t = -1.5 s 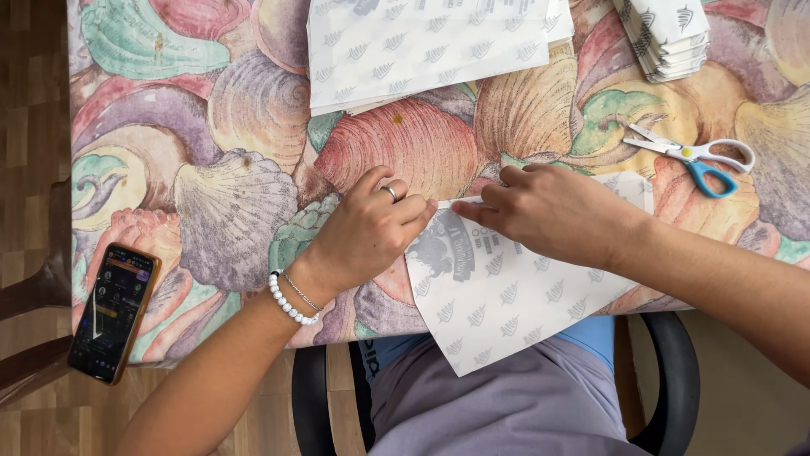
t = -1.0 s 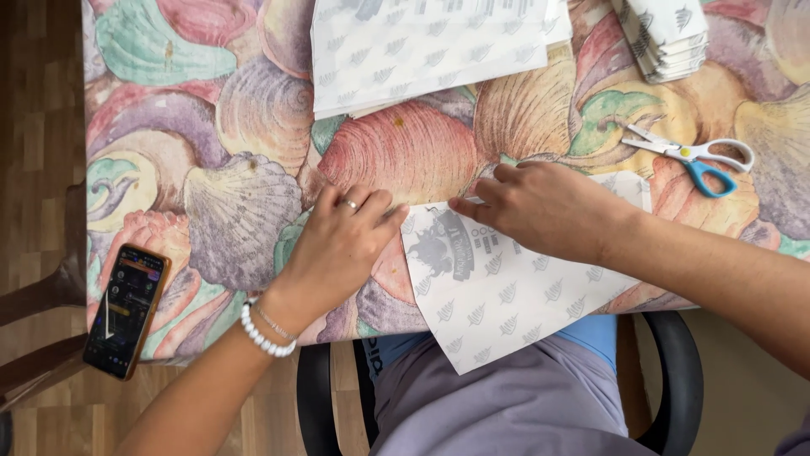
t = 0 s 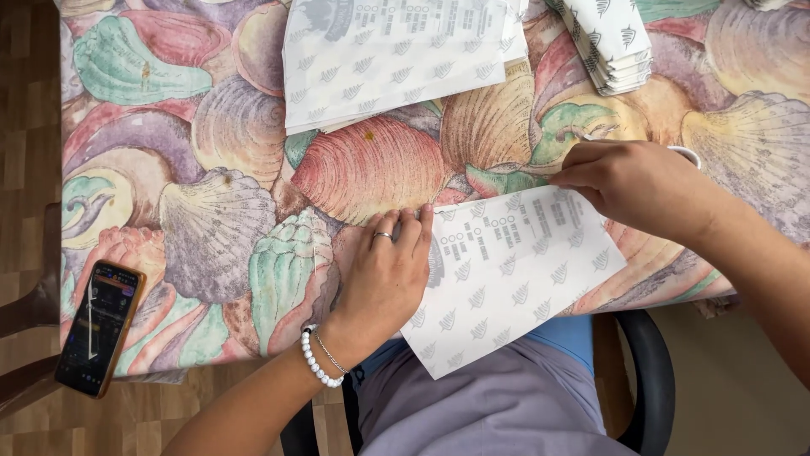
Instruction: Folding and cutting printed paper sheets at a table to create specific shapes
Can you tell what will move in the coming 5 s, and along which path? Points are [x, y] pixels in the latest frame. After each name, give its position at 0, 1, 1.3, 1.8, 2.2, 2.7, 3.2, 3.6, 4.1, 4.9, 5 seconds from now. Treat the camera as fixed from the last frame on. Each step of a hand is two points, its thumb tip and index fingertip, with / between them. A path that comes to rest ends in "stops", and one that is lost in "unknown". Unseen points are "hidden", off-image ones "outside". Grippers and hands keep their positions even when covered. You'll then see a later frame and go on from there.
white leaf-printed paper sheet: [500, 269] [496, 274] [495, 274] [494, 276] [500, 273] [501, 271] [503, 271] [498, 275] [557, 242] [494, 200] [506, 203]
left hand: [423, 251]/[428, 206] [424, 255]/[437, 210] [437, 260]/[439, 203] [444, 254]/[446, 202] [452, 260]/[444, 200] [460, 255]/[477, 201] [457, 252]/[477, 203] [457, 236]/[450, 196] [464, 243]/[466, 225] [400, 258]/[414, 243] [402, 259]/[415, 240]
right hand: [576, 182]/[553, 186] [582, 199]/[489, 194] [574, 192]/[474, 192] [573, 200]/[503, 191] [559, 203]/[560, 201] [614, 188]/[570, 168] [654, 224]/[588, 192] [537, 430]/[514, 374] [569, 312]/[575, 272] [524, 230]/[549, 207] [526, 226]/[557, 217]

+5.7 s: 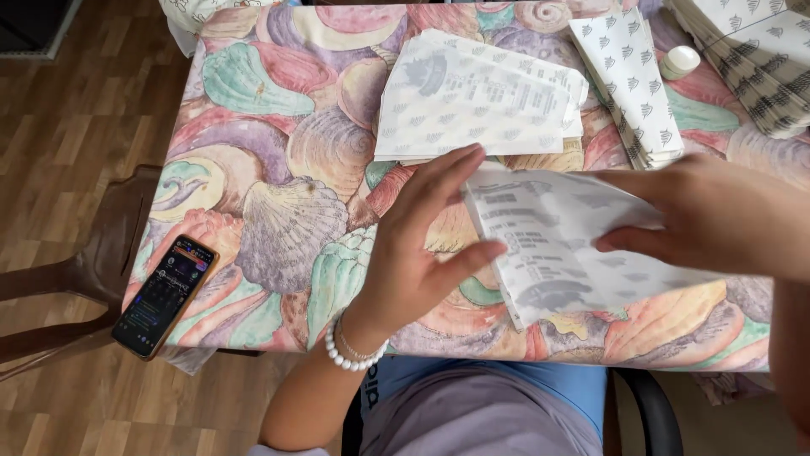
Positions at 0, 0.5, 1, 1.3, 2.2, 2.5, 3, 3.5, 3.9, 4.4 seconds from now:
white leaf-printed paper sheet: [563, 241] [586, 245] [526, 230] [520, 232] [545, 226] [521, 245] [523, 247] [530, 215] stops
left hand: [502, 247]/[479, 157] [485, 191]/[499, 174] [415, 244]/[420, 238] [407, 247]/[410, 243] [409, 249]/[409, 237] [405, 243]/[407, 234] [391, 239]/[388, 228] [420, 258]/[412, 225] [401, 237]/[402, 226] [403, 238]/[403, 226]
right hand: [604, 248]/[569, 190] [601, 230]/[530, 205] [453, 347]/[446, 310] [490, 313]/[491, 276] [593, 246]/[622, 192] [588, 238]/[630, 187] [584, 244]/[597, 232] [586, 252]/[595, 218] [585, 251]/[595, 219] [581, 248]/[596, 196]

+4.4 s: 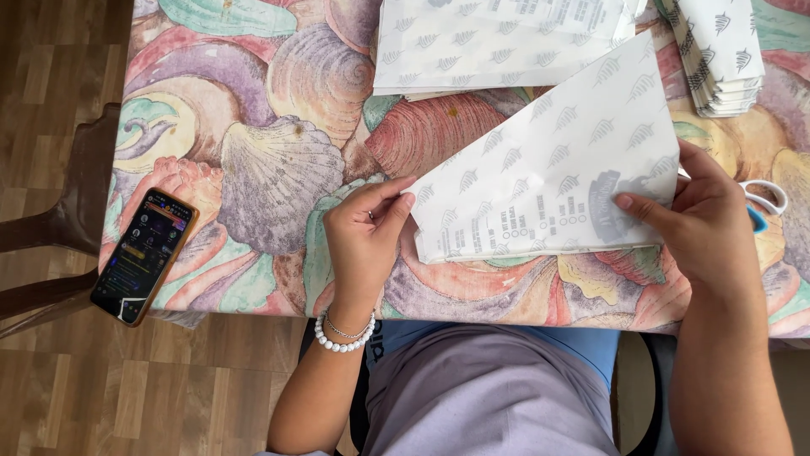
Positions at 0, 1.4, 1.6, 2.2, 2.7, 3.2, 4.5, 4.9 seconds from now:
white leaf-printed paper sheet: [563, 171] [566, 173] [553, 188] [544, 187] [520, 177] [540, 190] [559, 137] [552, 146]
left hand: [410, 194]/[411, 180] [415, 192]/[415, 182] [417, 192]/[418, 173] [416, 189]/[416, 182] [396, 186]/[401, 181] [386, 185]/[393, 180] [406, 185]/[399, 161] [397, 181]/[399, 166]
right hand: [622, 203]/[646, 139] [625, 210]/[650, 142] [624, 212]/[650, 152] [636, 188]/[694, 147] [611, 200]/[717, 132] [623, 172]/[614, 138] [607, 188]/[621, 141] [601, 184]/[623, 132]

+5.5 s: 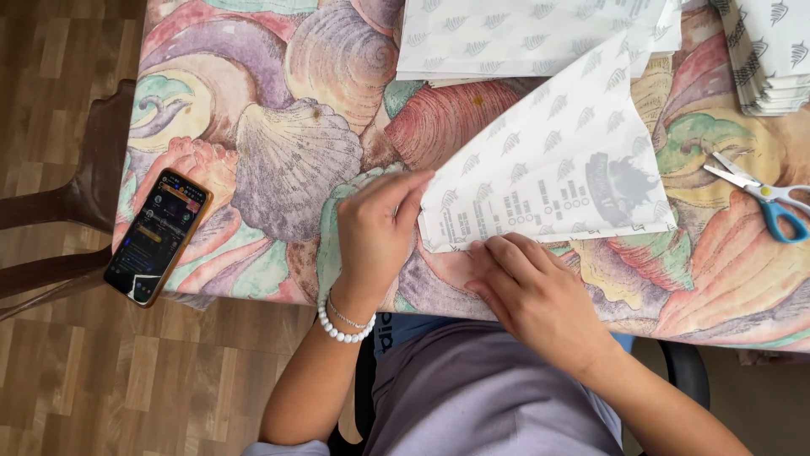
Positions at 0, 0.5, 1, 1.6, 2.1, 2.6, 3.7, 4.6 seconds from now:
white leaf-printed paper sheet: [557, 165] [577, 193] [580, 198] [572, 197] [565, 197] [566, 193] [561, 199] [562, 199]
left hand: [421, 185]/[432, 173] [440, 245]/[454, 241] [445, 250]/[457, 245] [451, 249]/[452, 243] [447, 250]/[447, 248] [443, 249]/[462, 240] [453, 242]/[462, 239] [440, 245]/[460, 236]
right hand: [469, 284]/[473, 246] [462, 300]/[480, 248] [507, 274]/[496, 267] [528, 241]/[517, 242] [579, 241]/[563, 228] [556, 244]/[546, 217] [564, 247]/[558, 235] [616, 243]/[601, 229]

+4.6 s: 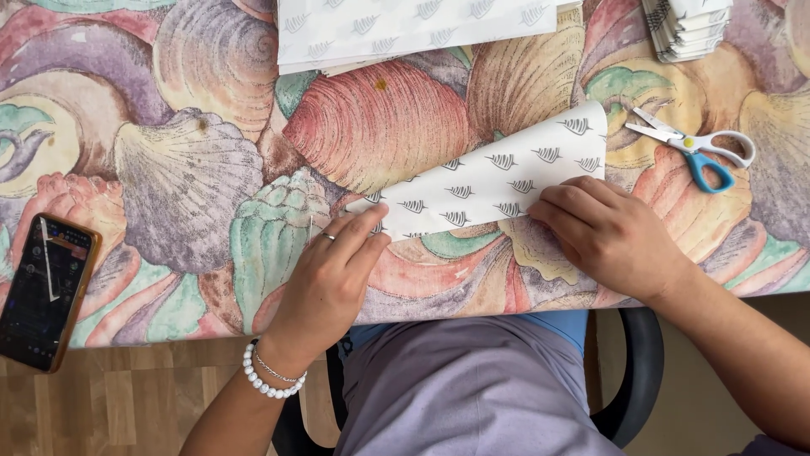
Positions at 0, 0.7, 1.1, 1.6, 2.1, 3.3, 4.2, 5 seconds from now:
left hand: [365, 251]/[385, 237] [374, 242]/[384, 229] [378, 240]/[390, 213] [368, 242]/[375, 246] [373, 248]/[375, 254] [383, 251]/[392, 257] [431, 227]/[417, 187] [431, 230]/[419, 174]
right hand: [550, 218]/[534, 205] [546, 219]/[533, 206] [542, 220]/[534, 206] [435, 204]/[430, 156] [583, 131]/[586, 83] [586, 205]/[556, 200] [582, 138]/[571, 93] [618, 257]/[604, 249]

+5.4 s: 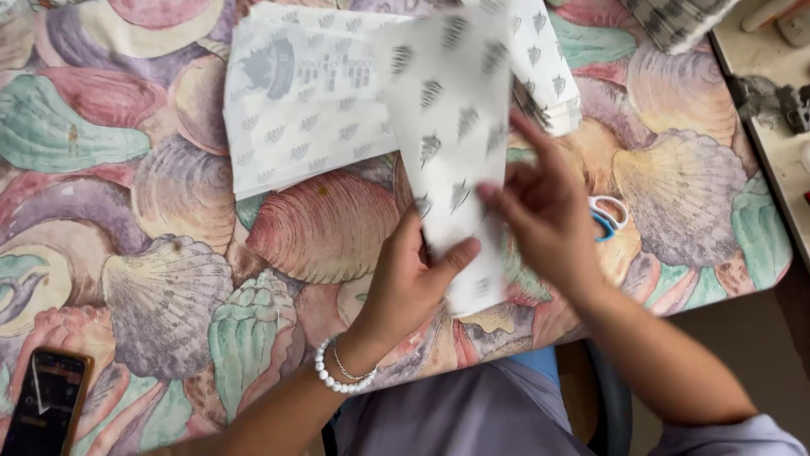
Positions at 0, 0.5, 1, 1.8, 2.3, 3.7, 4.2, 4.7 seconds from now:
white leaf-printed paper sheet: [453, 152] [534, 23] stops
bunch of printed paper sheets: [323, 99] [323, 99] [341, 78] [343, 72] [344, 71] [413, 285] [408, 270] [424, 284]
left hand: [476, 244]/[460, 204] [281, 223]/[234, 161] [333, 183]/[320, 145] [322, 159]/[329, 163] [321, 147]/[324, 143] [317, 303]/[327, 287] [320, 313]/[299, 259] [334, 334]/[308, 304]
right hand: [481, 189]/[510, 115] [411, 125]/[413, 48] [365, 128]/[368, 89] [350, 170]/[352, 142] [377, 102]/[373, 95] [498, 286]/[587, 190] [502, 261]/[539, 209] [507, 287]/[573, 217]

